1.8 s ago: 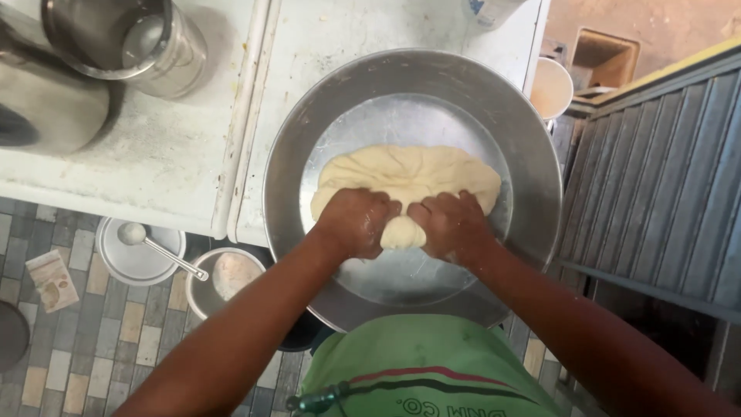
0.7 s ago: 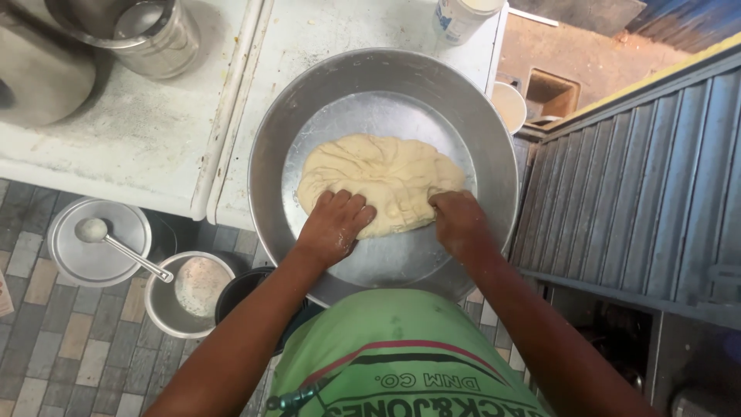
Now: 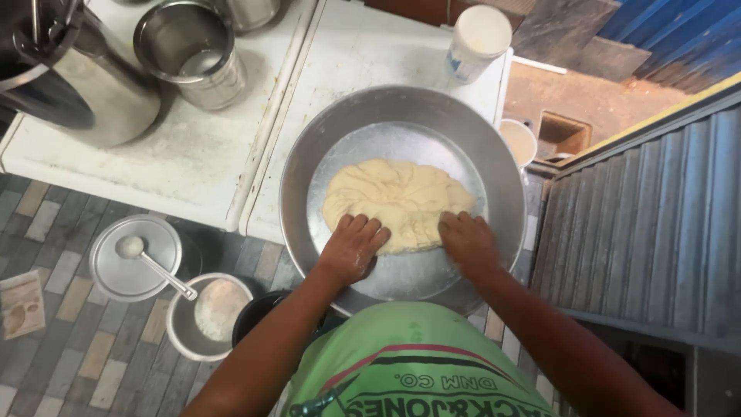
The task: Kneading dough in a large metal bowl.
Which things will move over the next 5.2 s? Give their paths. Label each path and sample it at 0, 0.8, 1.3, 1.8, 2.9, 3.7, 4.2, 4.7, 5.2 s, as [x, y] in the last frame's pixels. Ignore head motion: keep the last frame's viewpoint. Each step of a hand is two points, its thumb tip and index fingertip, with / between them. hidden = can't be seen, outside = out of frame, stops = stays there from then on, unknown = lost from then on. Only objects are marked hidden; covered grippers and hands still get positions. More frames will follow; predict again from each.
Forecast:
pale dough lump: [397, 203] [395, 199] [404, 199] [410, 197] [407, 206] [377, 188] [387, 177] [413, 178] [399, 209]
left hand: [372, 253]/[387, 233] [371, 253]/[383, 230] [381, 255]/[394, 229] [392, 252]/[404, 226] [396, 259]/[410, 231] [372, 330]/[391, 315] unknown
right hand: [453, 240]/[445, 230] [475, 221]/[480, 211] [503, 224]/[491, 239] [731, 124]/outside [457, 191]/[476, 185] [436, 182]/[446, 170] [431, 157]/[443, 162] [450, 162]/[458, 165] [452, 173]/[436, 187]

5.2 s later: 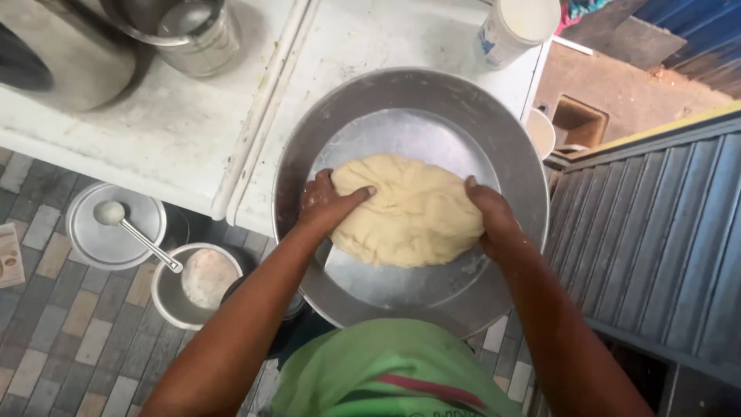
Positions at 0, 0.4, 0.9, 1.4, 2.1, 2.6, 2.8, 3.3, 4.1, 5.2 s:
pale dough lump: [405, 210] [384, 193] [373, 208] [391, 212] [408, 218] [411, 203] [417, 190] [418, 247] [415, 215] [418, 214]
left hand: [368, 189]/[324, 167] [383, 174]/[349, 161] [385, 193]/[323, 160] [389, 205]/[349, 166] [394, 250]/[374, 164] [406, 197]/[381, 165] [403, 168]/[392, 142] [403, 252]/[386, 167] [405, 169]/[411, 147] [445, 164]/[434, 147]
right hand: [472, 177]/[451, 189] [382, 196]/[400, 207] [368, 170]/[386, 174] [404, 132]/[409, 148] [433, 224]/[450, 171] [427, 192]/[441, 154] [436, 166]/[444, 135] [453, 202]/[452, 196] [448, 144]/[446, 157] [430, 163]/[439, 165]

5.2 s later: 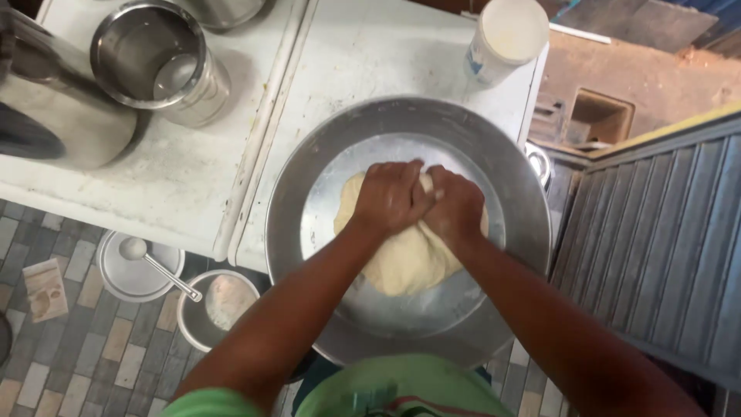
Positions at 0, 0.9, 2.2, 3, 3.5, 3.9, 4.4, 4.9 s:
pale dough lump: [409, 241] [415, 236] [409, 227] [397, 263] [404, 261] [402, 236] [405, 202] [398, 240]
left hand: [431, 187]/[418, 169] [422, 258]/[407, 240] [422, 234]/[397, 225] [388, 268]/[394, 247] [406, 230]/[398, 219] [404, 240]/[394, 211] [413, 140]/[390, 159] [398, 261]/[380, 268]
right hand: [415, 186]/[427, 185] [415, 245]/[429, 236] [418, 220]/[424, 221] [422, 289]/[426, 268] [411, 232]/[416, 224] [405, 240]/[414, 227] [409, 149]/[413, 160] [401, 267]/[411, 270]

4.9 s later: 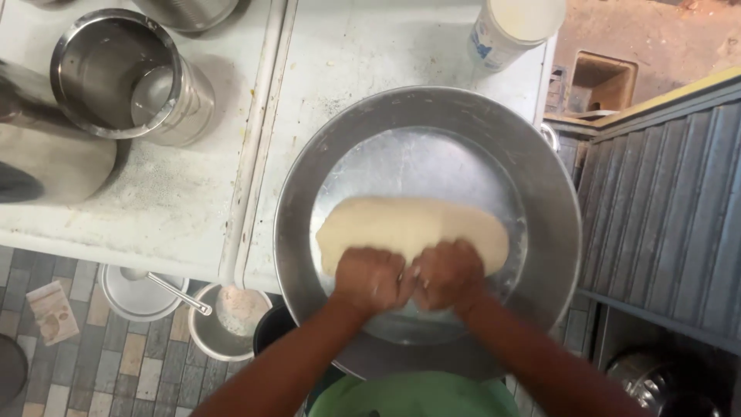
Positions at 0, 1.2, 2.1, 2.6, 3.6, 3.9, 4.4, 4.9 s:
pale dough lump: [411, 235] [417, 236] [455, 271] [441, 284] [440, 195] [421, 229] [424, 218] [420, 274]
left hand: [413, 259]/[393, 267] [401, 277]/[393, 269] [401, 274]/[397, 217] [435, 294]/[438, 255] [426, 95]/[419, 117] [416, 223]/[405, 195] [382, 152]/[385, 149] [345, 234]/[347, 224]
right hand: [416, 263]/[426, 266] [418, 283]/[428, 277] [502, 291]/[535, 234] [414, 371]/[401, 317] [433, 120]/[428, 119] [408, 245]/[408, 207] [394, 161]/[394, 153] [484, 251]/[488, 229]

